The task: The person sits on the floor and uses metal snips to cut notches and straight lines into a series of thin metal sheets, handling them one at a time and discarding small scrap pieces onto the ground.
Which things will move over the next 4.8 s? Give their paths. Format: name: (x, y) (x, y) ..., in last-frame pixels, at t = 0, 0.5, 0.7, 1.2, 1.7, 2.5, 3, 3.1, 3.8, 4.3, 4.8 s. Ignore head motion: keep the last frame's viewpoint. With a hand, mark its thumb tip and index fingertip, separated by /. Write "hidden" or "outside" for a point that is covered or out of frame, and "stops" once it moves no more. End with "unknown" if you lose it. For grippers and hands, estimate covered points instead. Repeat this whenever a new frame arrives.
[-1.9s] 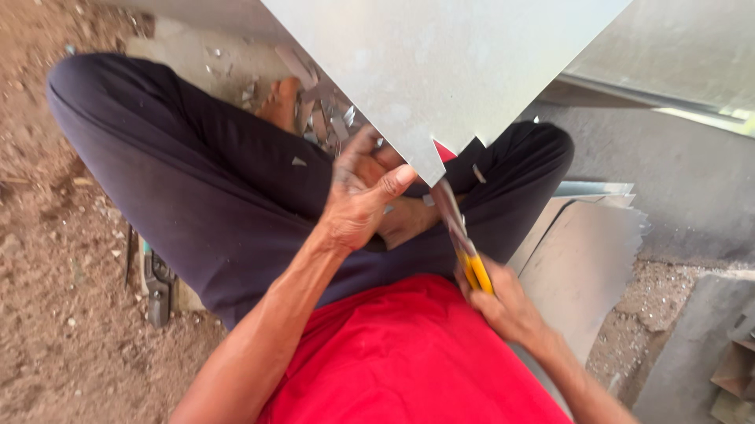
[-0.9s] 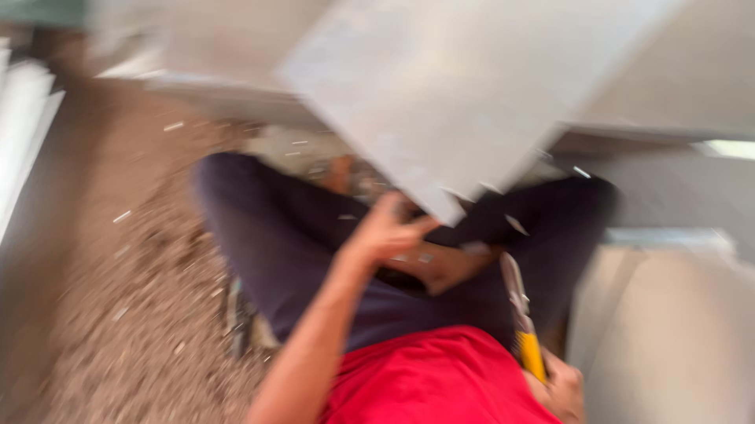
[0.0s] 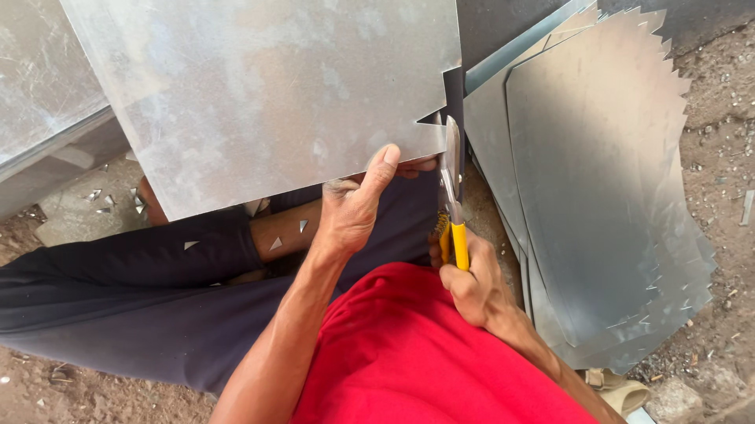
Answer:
yellow-handled metal snips: (452, 203) (454, 223) (441, 219) (445, 213) (361, 240) (378, 231) (372, 224) (376, 222) (395, 215) (327, 221) (223, 228)
thin silver metal sheet: (277, 82) (291, 90) (292, 96) (307, 80) (418, 43) outside (479, 95) (559, 115) (577, 161) stops
thin silver metal sheet: (35, 71) (35, 71) (35, 71) (35, 71) (35, 71) (35, 71) (35, 71) (35, 71) outside (15, 39) outside
left hand: (395, 153)/(415, 148) (405, 153)/(405, 144) (405, 154)/(408, 146) (221, 207)/(225, 196) (276, 221)/(259, 205) (387, 133)/(391, 120) (551, 241)/(542, 212) (586, 263)/(581, 236) outside (96, 280)/(98, 267) (87, 306)/(81, 313)
right hand: (450, 271)/(439, 252) (443, 292)/(431, 264) (441, 287)/(434, 270) (451, 284)/(440, 274) (408, 305)/(397, 281) (419, 265)/(416, 261) (418, 262)/(421, 252) (419, 261)/(421, 251) (430, 263)/(428, 259) (380, 256)/(373, 250) (272, 246)/(265, 230)

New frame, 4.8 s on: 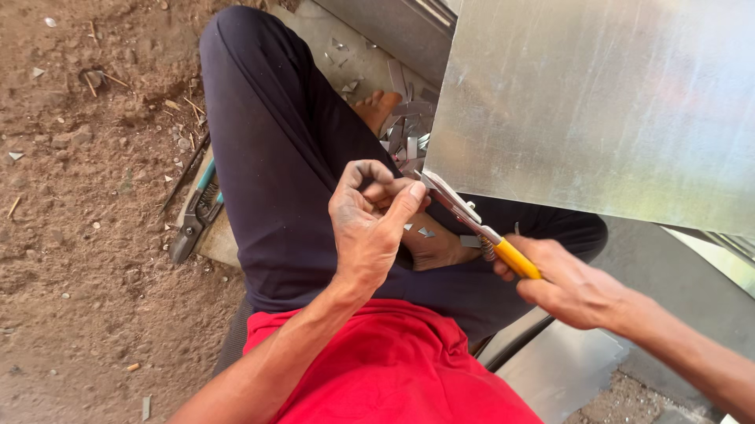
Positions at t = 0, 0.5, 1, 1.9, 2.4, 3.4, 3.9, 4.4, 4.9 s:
yellow-handled metal snips: (479, 228) (498, 259) (503, 323) (559, 316) (555, 322) (581, 338) (577, 333) (533, 362) (514, 297)
thin silver metal sheet: (602, 100) (625, 116) (578, 136) (725, 252) (717, 272) (629, 213) (619, 209) (646, 200) (600, 170)
left hand: (415, 187)/(391, 178) (430, 211)/(419, 186) (438, 103)/(449, 129) (609, 264)/(607, 256) (620, 234)/(612, 234) (626, 295)/(618, 282) (629, 293)/(620, 282) (542, 212)/(529, 203) (510, 236)/(505, 234)
right hand: (525, 288)/(500, 261) (535, 296)/(535, 290) (498, 371)/(492, 367) (536, 378)/(517, 343) (539, 373)/(528, 359) (559, 382)/(545, 352) (547, 373)/(538, 360) outside/(511, 389) (525, 371)/(501, 307)

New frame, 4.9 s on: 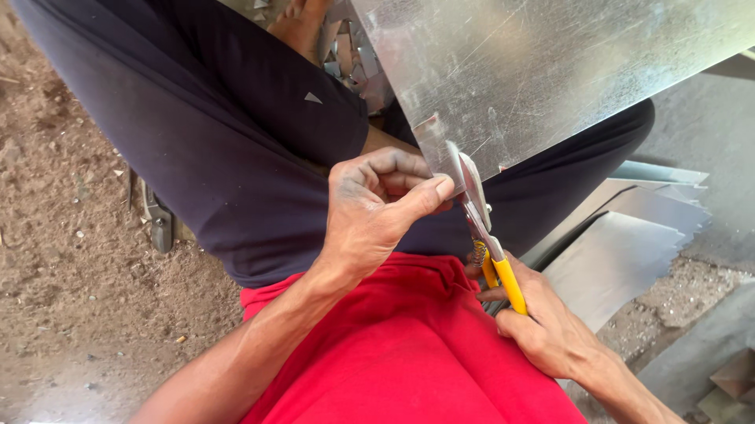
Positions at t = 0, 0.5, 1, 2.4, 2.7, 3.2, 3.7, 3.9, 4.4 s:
yellow-handled metal snips: (485, 236) (490, 248) (485, 242) (577, 246) (581, 237) (580, 230) (567, 251) (576, 243) (569, 240)
thin silver metal sheet: (531, 59) (527, 66) (525, 55) (545, 60) (557, 72) (534, 71) (537, 62) (516, 61) (510, 70)
left hand: (442, 181)/(440, 177) (451, 195)/(445, 197) (448, 204)/(444, 200) (615, 200)/(605, 185) (617, 198)/(610, 182) (615, 198)/(608, 180) (633, 191)/(613, 158) (620, 191)/(608, 175) (618, 197)/(610, 186)
right hand: (504, 320)/(473, 249) (511, 310)/(502, 296) (507, 304)/(500, 290) (537, 304)/(525, 247) (546, 296)/(534, 250) (534, 274)/(528, 270) (540, 317)/(527, 262) (548, 315)/(536, 256) (537, 286)/(528, 282)

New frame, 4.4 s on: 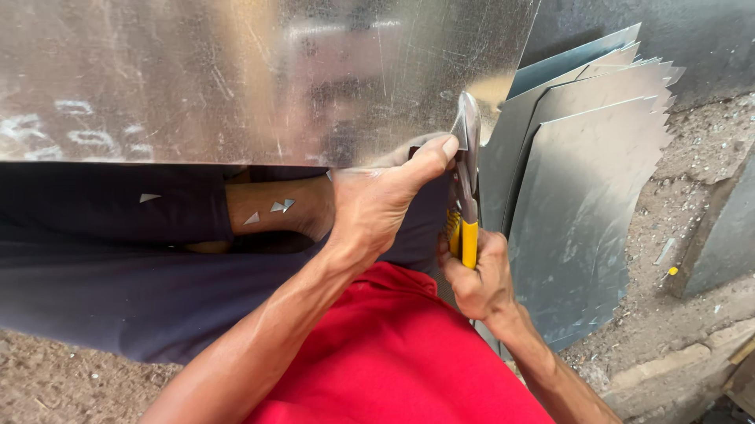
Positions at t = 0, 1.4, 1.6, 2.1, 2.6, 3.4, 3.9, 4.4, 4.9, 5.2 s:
yellow-handled metal snips: (465, 194) (413, 246) (394, 244) (381, 233) (405, 224) (265, 235) (287, 227) (369, 210) (412, 217) (415, 213)
thin silver metal sheet: (260, 77) (204, 82) (180, 89) (209, 88) outside (35, 71) (65, 101) (54, 114) (194, 106) (198, 106)
left hand: (446, 148)/(451, 133) (251, 243)/(240, 228) (249, 258)/(230, 209) (262, 243)/(225, 220) (154, 103)/(190, 136) (96, 242)/(86, 200) (43, 211)/(88, 242) (133, 191)/(203, 216) (364, 158)/(367, 142) (367, 164)/(372, 145)
right hand: (449, 256)/(441, 255) (456, 318)/(424, 277) (437, 324)/(404, 270) (417, 283)/(421, 276) (442, 268)/(439, 255) (315, 311)/(289, 281) (329, 281)/(324, 278) (421, 265)/(406, 253) (406, 310)/(383, 233) (409, 301)/(387, 239)

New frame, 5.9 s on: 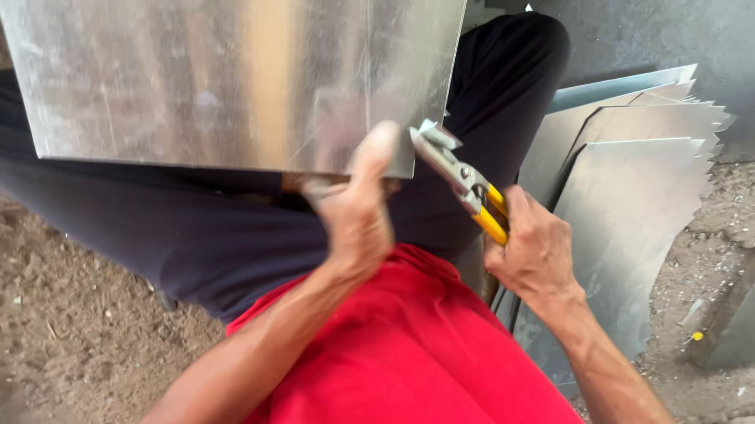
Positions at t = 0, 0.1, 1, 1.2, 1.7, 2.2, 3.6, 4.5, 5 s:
yellow-handled metal snips: (467, 186) (458, 199) (480, 224) (474, 208) (477, 212) (482, 212) (407, 235) (394, 232) (363, 209)
thin silver metal sheet: (242, 77) (210, 81) (193, 36) (324, 45) (373, 68) (371, 86) (170, 102) (349, 41) (371, 52)
left hand: (391, 137)/(384, 123) (430, 131)/(414, 130) (367, 188)/(353, 147) (420, 150)/(413, 134) (498, 152)/(491, 138) (492, 147)/(491, 139) (272, 224)/(284, 211) (213, 161)/(208, 142) (251, 184)/(211, 176)
right hand: (501, 232)/(509, 211) (476, 242)/(481, 220) (460, 273)/(449, 263) (458, 272)/(448, 260) (475, 267)/(467, 249) (454, 272)/(446, 259) (388, 298)/(386, 290) (404, 296)/(392, 276) (374, 287)/(364, 262)

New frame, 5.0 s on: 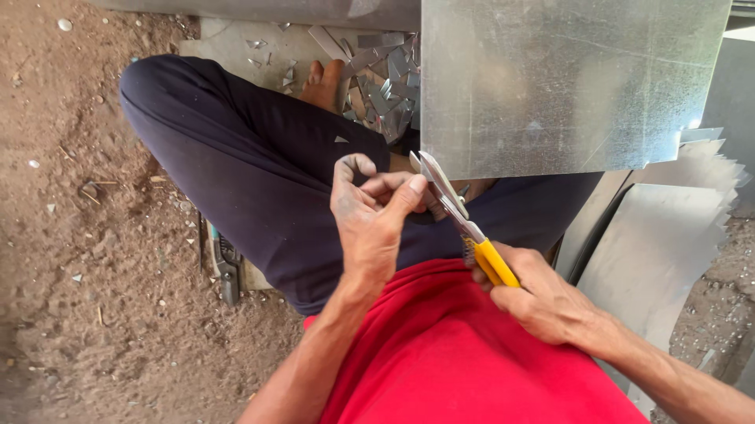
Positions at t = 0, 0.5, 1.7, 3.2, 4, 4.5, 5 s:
yellow-handled metal snips: (465, 224) (495, 247) (454, 211) stops
teal-handled metal snips: (225, 261) (225, 261) (225, 261) (193, 261) (357, 260) (465, 218) (519, 175)
thin silver metal sheet: (566, 82) outside (706, 291) hidden (667, 281) stops
left hand: (418, 180)/(376, 170) (417, 92)/(424, 86) (677, 300)/(687, 270) (174, 293)/(138, 293) (355, 364)/(342, 310) outside (221, 101)/(222, 89)
right hand: (496, 291)/(479, 269) (532, 287)/(532, 266) outside (320, 287)/(304, 266) (371, 312)/(309, 257) (490, 302)/(475, 276) (503, 283)/(495, 262)

